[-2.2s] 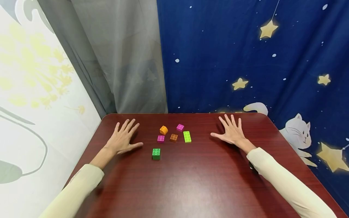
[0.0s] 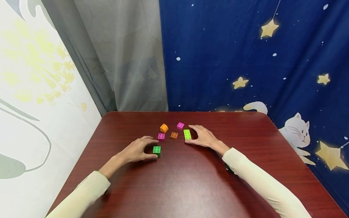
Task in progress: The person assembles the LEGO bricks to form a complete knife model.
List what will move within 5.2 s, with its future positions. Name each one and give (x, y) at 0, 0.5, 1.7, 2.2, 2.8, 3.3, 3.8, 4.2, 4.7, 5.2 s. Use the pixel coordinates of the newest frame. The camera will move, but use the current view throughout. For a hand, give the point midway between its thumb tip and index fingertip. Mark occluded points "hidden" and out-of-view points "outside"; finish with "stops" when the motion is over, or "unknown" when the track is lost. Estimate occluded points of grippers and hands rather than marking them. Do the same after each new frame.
lime green long brick: (187, 134) (187, 134) (189, 136) (187, 138) (176, 141) (167, 145) (161, 148) stops
right hand: (185, 134) (182, 134) (185, 136) (182, 139) (172, 142) (162, 147) (156, 149) stops

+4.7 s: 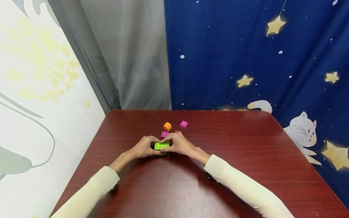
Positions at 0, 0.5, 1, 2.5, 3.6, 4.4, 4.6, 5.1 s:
brown square brick: (178, 132) (178, 132) (178, 132) (178, 132) (178, 132) (175, 135) (175, 136) (168, 139)
right hand: (157, 148) (157, 148) (157, 148) (158, 147) (174, 134) (172, 136) (170, 137) (164, 140)

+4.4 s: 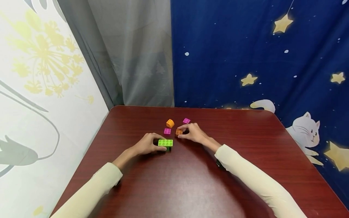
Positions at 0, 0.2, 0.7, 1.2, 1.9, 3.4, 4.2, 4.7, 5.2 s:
brown square brick: (179, 132) (178, 133) (172, 136) (167, 139) stops
right hand: (174, 133) (173, 134) (167, 137) (162, 140) (160, 142) (168, 133) (164, 133) (167, 132) (167, 131)

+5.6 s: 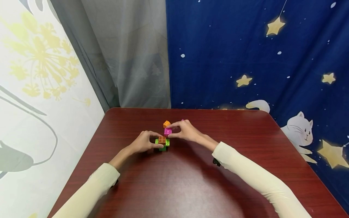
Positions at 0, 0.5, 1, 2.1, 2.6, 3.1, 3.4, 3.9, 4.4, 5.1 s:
magenta square brick: (168, 132) (165, 135) stops
right hand: (164, 133) (161, 136) (159, 137) (159, 137) (158, 138) (159, 137) (161, 138) (161, 138) (173, 131) (181, 122)

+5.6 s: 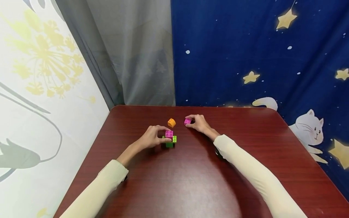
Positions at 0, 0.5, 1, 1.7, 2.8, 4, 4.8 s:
magenta square brick: (188, 122) (188, 125) (183, 125) (172, 127) (166, 131) stops
right hand: (183, 122) (182, 124) (177, 125) (166, 127) (160, 131) (161, 129) (171, 123)

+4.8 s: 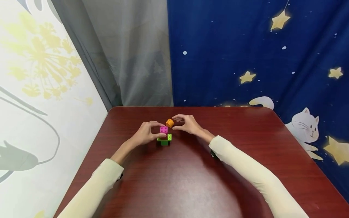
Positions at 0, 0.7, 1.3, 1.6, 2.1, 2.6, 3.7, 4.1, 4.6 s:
orange curved brick: (170, 123) (170, 124) (176, 129) (178, 131) (179, 127) (174, 125) (164, 129) stops
right hand: (169, 124) (165, 126) (172, 131) (174, 131) (174, 127) (170, 125) (159, 129) stops

